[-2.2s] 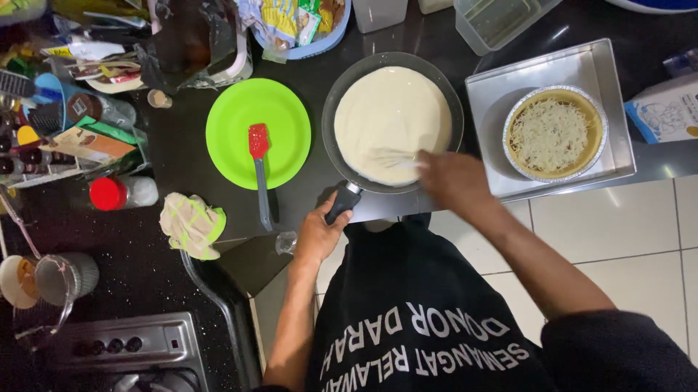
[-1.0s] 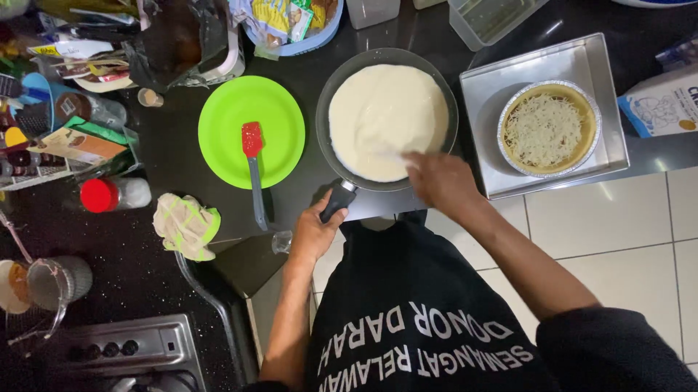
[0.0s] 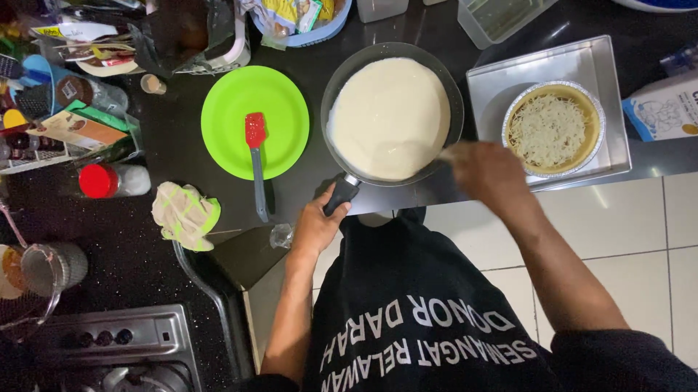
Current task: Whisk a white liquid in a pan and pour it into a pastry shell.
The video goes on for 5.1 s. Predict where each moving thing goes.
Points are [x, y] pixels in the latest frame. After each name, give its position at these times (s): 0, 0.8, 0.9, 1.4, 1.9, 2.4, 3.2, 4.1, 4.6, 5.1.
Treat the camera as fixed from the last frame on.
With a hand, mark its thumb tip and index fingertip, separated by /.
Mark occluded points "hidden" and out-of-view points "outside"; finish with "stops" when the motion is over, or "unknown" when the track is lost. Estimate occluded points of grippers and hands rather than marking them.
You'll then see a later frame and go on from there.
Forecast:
dark frying pan with black handle: [392, 115] [389, 113] [390, 115] [391, 114] [392, 112] [389, 112] [380, 108] [398, 114] stops
white whisk: [441, 155] [445, 133] [427, 128] [387, 153] [439, 154] [440, 116] [399, 103] [379, 139] [408, 162] [450, 133]
right hand: [444, 160]/[433, 156] [449, 151]/[442, 143] [441, 144]/[437, 132] [408, 156]/[404, 141] [448, 160]/[443, 152] [437, 149]/[437, 140] [413, 131]/[409, 109] [403, 148]/[398, 139] [439, 165]/[432, 153] [464, 146]/[461, 140]

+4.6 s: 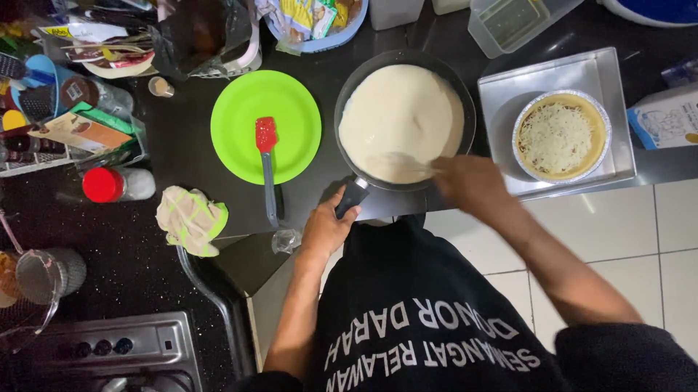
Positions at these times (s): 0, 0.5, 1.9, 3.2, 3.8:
white whisk: [418, 168] [459, 141] [422, 160] [387, 149] [397, 165]
right hand: [448, 172]/[441, 160] [473, 153]/[469, 148] [442, 166]/[439, 156] [408, 158]/[405, 144] [418, 170]/[415, 158]

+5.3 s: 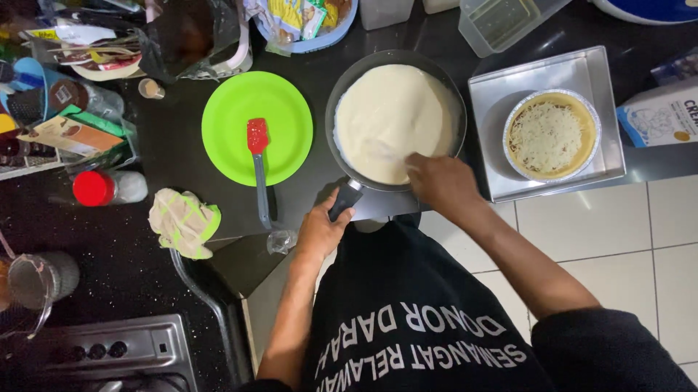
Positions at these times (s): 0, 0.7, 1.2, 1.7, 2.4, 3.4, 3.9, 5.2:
white whisk: [395, 156] [417, 161] [435, 121] [407, 153] [400, 164] [381, 130] [418, 95] [431, 174]
left hand: [352, 210]/[337, 187] [351, 209]/[336, 188] [352, 210]/[337, 187] [350, 209]/[334, 187] [350, 208]/[336, 186] [352, 209]/[337, 186] [352, 210]/[336, 187] [352, 215]/[358, 221]
right hand: [424, 162]/[423, 156] [439, 162]/[436, 155] [440, 144]/[438, 138] [429, 152]/[425, 143] [418, 166]/[416, 157] [401, 141]/[397, 128] [427, 111]/[429, 106] [443, 180]/[441, 170]

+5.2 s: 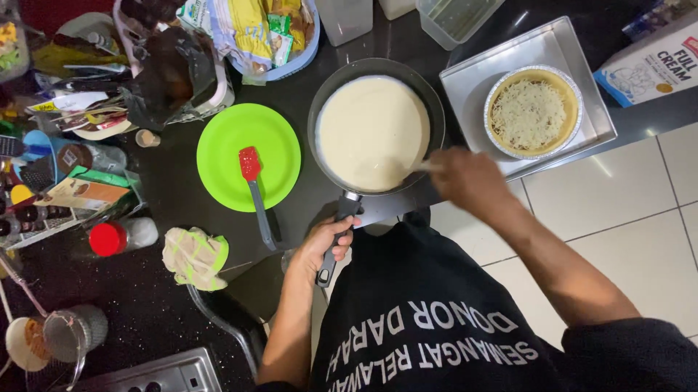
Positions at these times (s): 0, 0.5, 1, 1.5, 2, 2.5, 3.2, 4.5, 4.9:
dark frying pan with black handle: [376, 127] [375, 125] [389, 123] [400, 116] [430, 112] [440, 109] [439, 109] [470, 91] [477, 81]
white whisk: [417, 166] [435, 130] [396, 151] [433, 173] [494, 136] [497, 88] [452, 143] [540, 109] [592, 98]
left hand: [350, 219]/[358, 224] [352, 216]/[352, 234] [363, 220]/[362, 240] [375, 219]/[373, 238] [404, 215]/[402, 235] [413, 211]/[412, 232] [401, 211]/[397, 230] [440, 200]/[434, 220] [455, 195]/[450, 214]
right hand: [429, 169]/[426, 160] [439, 149]/[439, 139] [412, 161]/[409, 146] [449, 184]/[441, 166] [502, 150]/[499, 134] [498, 112]/[498, 94] [472, 163]/[474, 147] [550, 136]/[550, 120] [628, 121]/[623, 104]

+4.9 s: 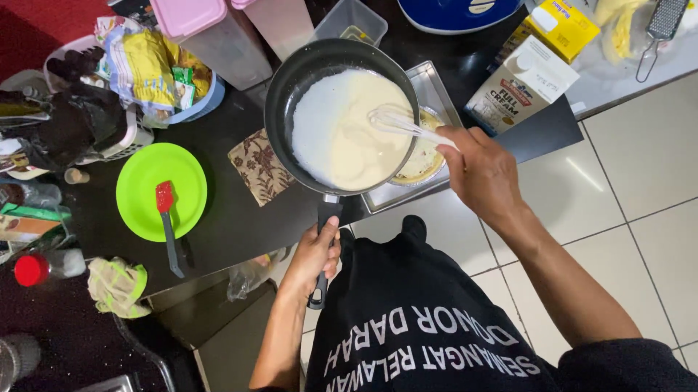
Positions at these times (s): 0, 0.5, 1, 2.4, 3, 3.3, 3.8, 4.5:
dark frying pan with black handle: [341, 118] [346, 117] [356, 123] [355, 116] [351, 109] [345, 107] stops
white whisk: [412, 128] [411, 103] [399, 139] [405, 142] [439, 125] [438, 129] [438, 124] [432, 134]
right hand: [443, 146]/[439, 131] [426, 120]/[426, 113] [413, 145]/[411, 137] [430, 145]/[426, 136] [463, 140]/[462, 130] [463, 148]/[460, 136] [465, 145]/[466, 131] [467, 150]/[466, 143]

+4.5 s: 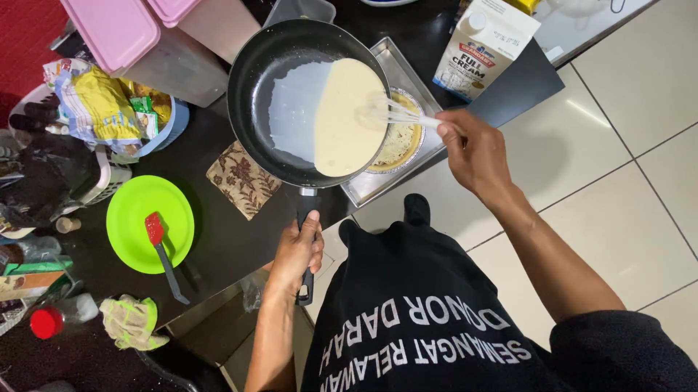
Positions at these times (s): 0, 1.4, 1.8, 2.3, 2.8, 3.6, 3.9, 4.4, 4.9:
dark frying pan with black handle: [309, 103] [316, 102] [314, 104] [316, 104] [316, 106] [324, 106] [320, 110] stops
white whisk: [402, 115] [398, 115] [399, 110] [390, 129] [385, 135] [362, 139] [384, 128] [392, 97] [385, 127]
right hand: [442, 127]/[439, 118] [416, 121]/[412, 120] [417, 121]/[414, 120] [411, 121]/[412, 124] [415, 122]/[409, 121] [384, 125]/[382, 123] [407, 117]/[402, 119] [408, 93]/[415, 107] [405, 104]/[410, 112]

